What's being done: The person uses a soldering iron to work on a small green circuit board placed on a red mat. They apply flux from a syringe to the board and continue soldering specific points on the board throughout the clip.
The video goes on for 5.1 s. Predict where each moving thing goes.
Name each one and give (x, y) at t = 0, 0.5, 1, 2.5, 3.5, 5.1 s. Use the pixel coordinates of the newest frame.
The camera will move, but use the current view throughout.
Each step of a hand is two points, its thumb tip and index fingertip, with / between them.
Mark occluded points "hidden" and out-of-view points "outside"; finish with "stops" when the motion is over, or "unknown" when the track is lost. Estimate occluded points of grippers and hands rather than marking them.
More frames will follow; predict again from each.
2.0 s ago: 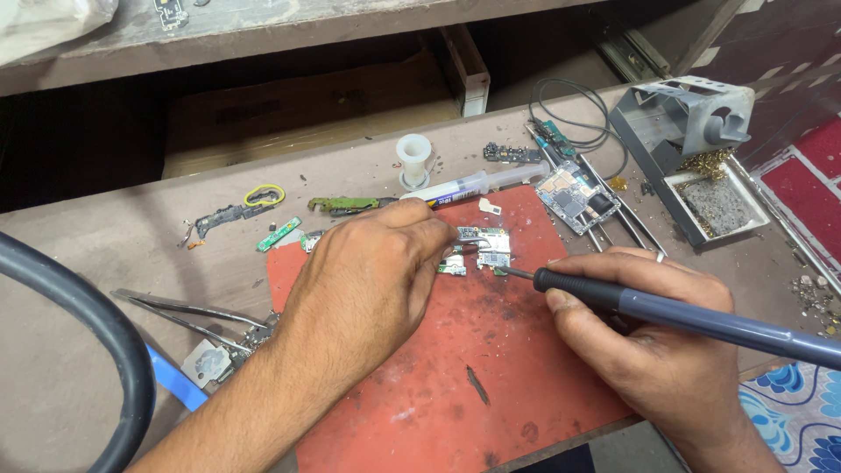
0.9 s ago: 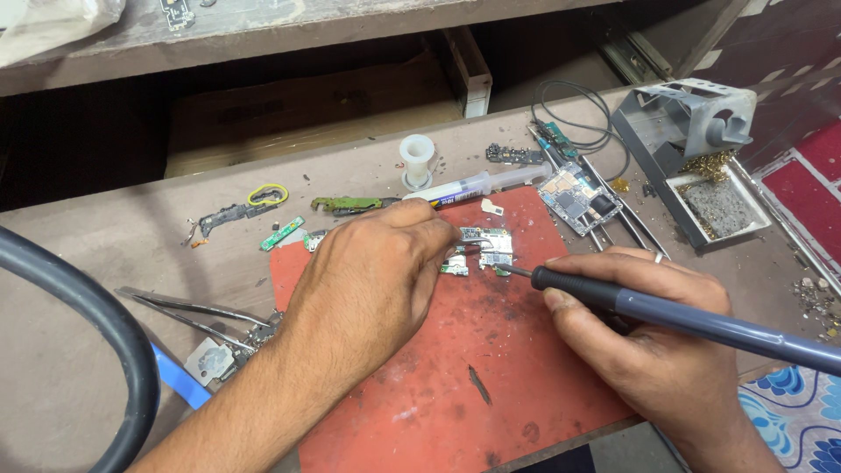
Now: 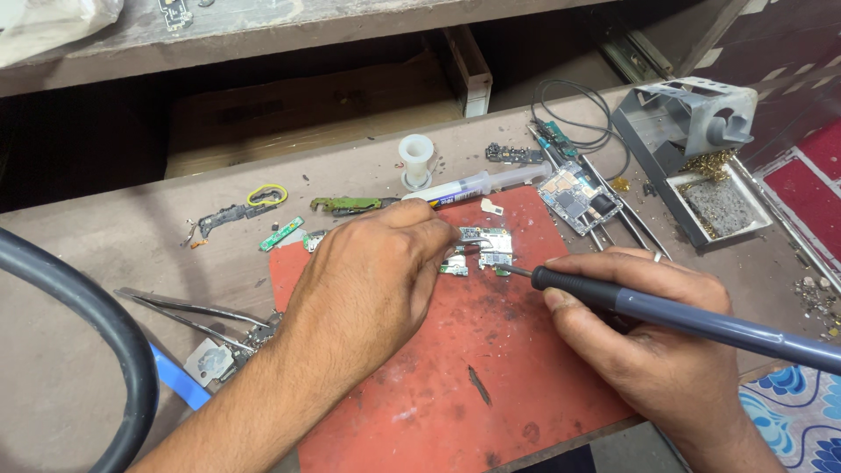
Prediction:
soldering iron with blue-grey handle: (670, 313) (670, 313) (670, 311) (671, 310) (672, 316) (677, 297)
right hand: (557, 300)/(549, 268) (555, 299)/(550, 267) (559, 295)/(553, 268) (557, 295)/(553, 268) (560, 299)/(556, 272) (575, 285)/(569, 265)

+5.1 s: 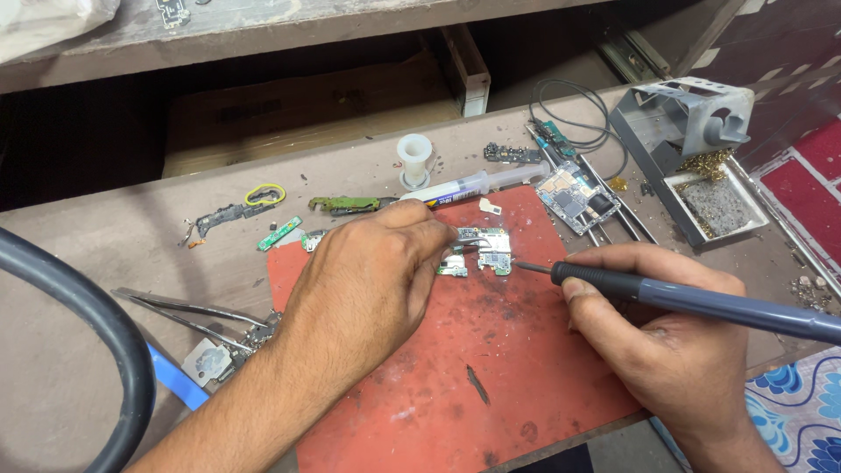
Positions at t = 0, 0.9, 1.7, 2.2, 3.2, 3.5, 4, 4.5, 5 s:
soldering iron with blue-grey handle: (677, 297) (678, 296) (684, 289) (704, 287) (708, 285) (705, 285) (707, 285) (703, 281) (703, 279)
flux syringe: (470, 185) (470, 185) (470, 185) (483, 159) (520, 80) (444, 145) (444, 153) (501, 171) (510, 176)
silver curved tweezers: (467, 242) (467, 242) (471, 240) (566, 222) stops
left hand: (436, 254)/(441, 246) (438, 254)/(442, 246) (441, 253)/(453, 235) (519, 209)/(555, 208) (493, 121)/(501, 80) (438, 183)/outside (447, 204)/(419, 22) (498, 215)/(484, 54) (499, 210)/(509, 57)
right hand: (575, 285)/(569, 265) (573, 283)/(570, 262) (587, 272)/(581, 253) (594, 275)/(585, 262) (613, 270)/(604, 250) (613, 271)/(601, 252) (615, 270)/(604, 248) (605, 267)/(595, 249) (605, 267)/(595, 249)

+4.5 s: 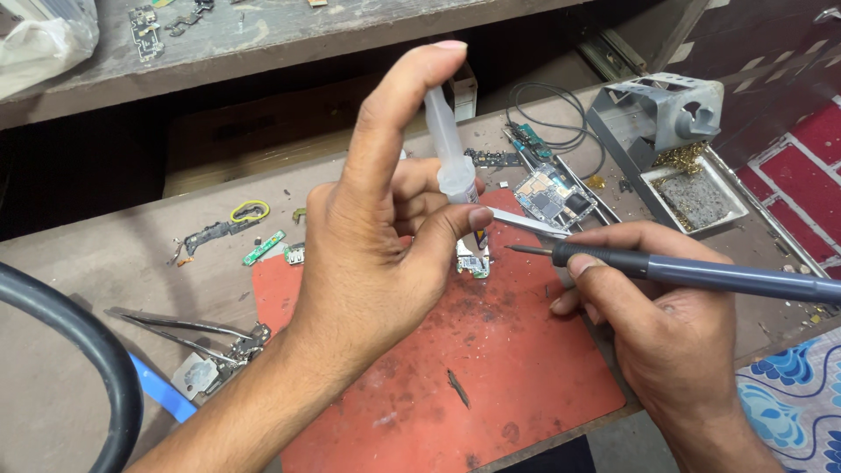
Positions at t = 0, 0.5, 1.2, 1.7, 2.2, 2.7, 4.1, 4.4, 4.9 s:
flux syringe: (455, 171) (462, 175) (472, 177) (472, 172) (467, 167) (463, 163) (435, 170) stops
left hand: (463, 215)/(431, 58) (463, 211)/(454, 60) (468, 208)/(467, 53) (462, 210)/(462, 67) (460, 206)/(454, 62) (450, 200)/(451, 50) (427, 202)/(423, 46) (424, 212)/(419, 67) (434, 205)/(424, 51)

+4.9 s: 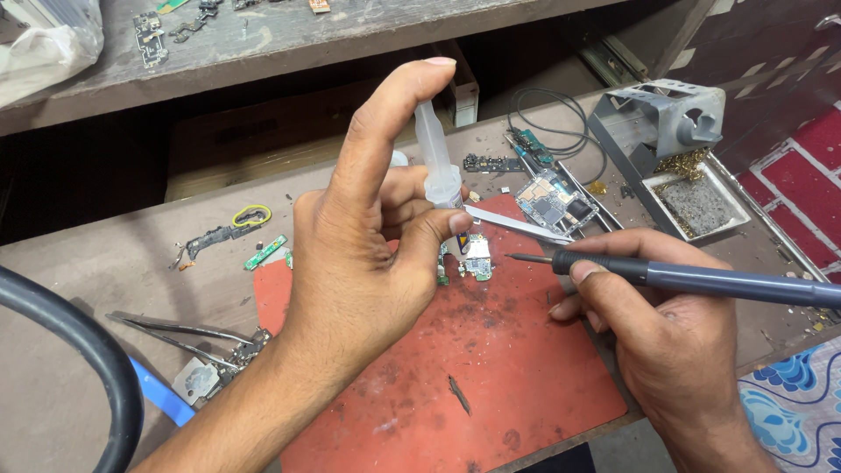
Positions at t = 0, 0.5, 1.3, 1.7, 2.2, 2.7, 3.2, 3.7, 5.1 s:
flux syringe: (442, 180) (450, 177) (463, 180) (463, 180) (471, 185) (473, 187) (439, 133) (463, 198) (410, 204)
silver curved tweezers: (515, 223) (515, 223) (515, 223) (515, 223) (515, 223) (515, 223) (515, 223) (515, 223) (429, 227)
left hand: (438, 212)/(427, 62) (437, 214)/(439, 61) (452, 213)/(458, 66) (441, 219)/(444, 61) (473, 209)/(464, 55) (451, 215)/(458, 55) (394, 194)/(432, 98) (415, 228)/(433, 211) (400, 258)/(425, 223)

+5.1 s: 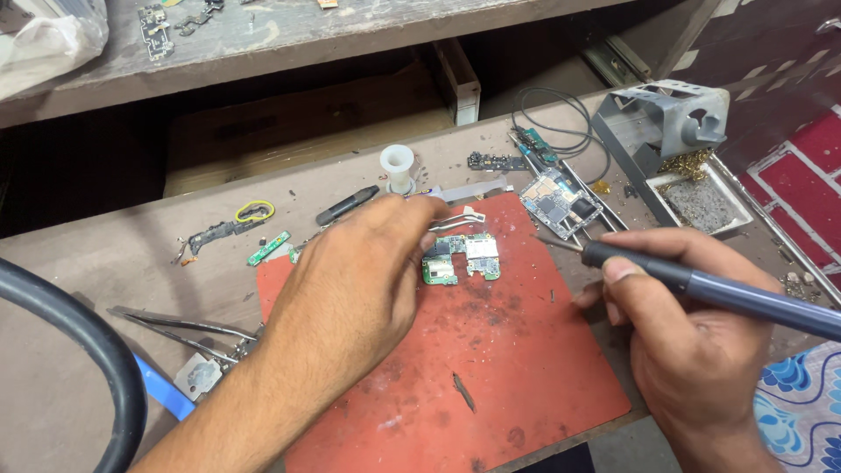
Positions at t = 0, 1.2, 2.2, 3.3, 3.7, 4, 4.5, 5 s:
soldering iron with blue-grey handle: (692, 284) (673, 274) stops
left hand: (411, 252)/(437, 217) (419, 274)/(455, 253) (418, 276)/(457, 260) stops
right hand: (609, 264)/(597, 244) (575, 270)/(563, 258) (575, 270)/(562, 257) (573, 279)/(560, 267) (573, 277)/(561, 266) (570, 275)/(561, 263) stops

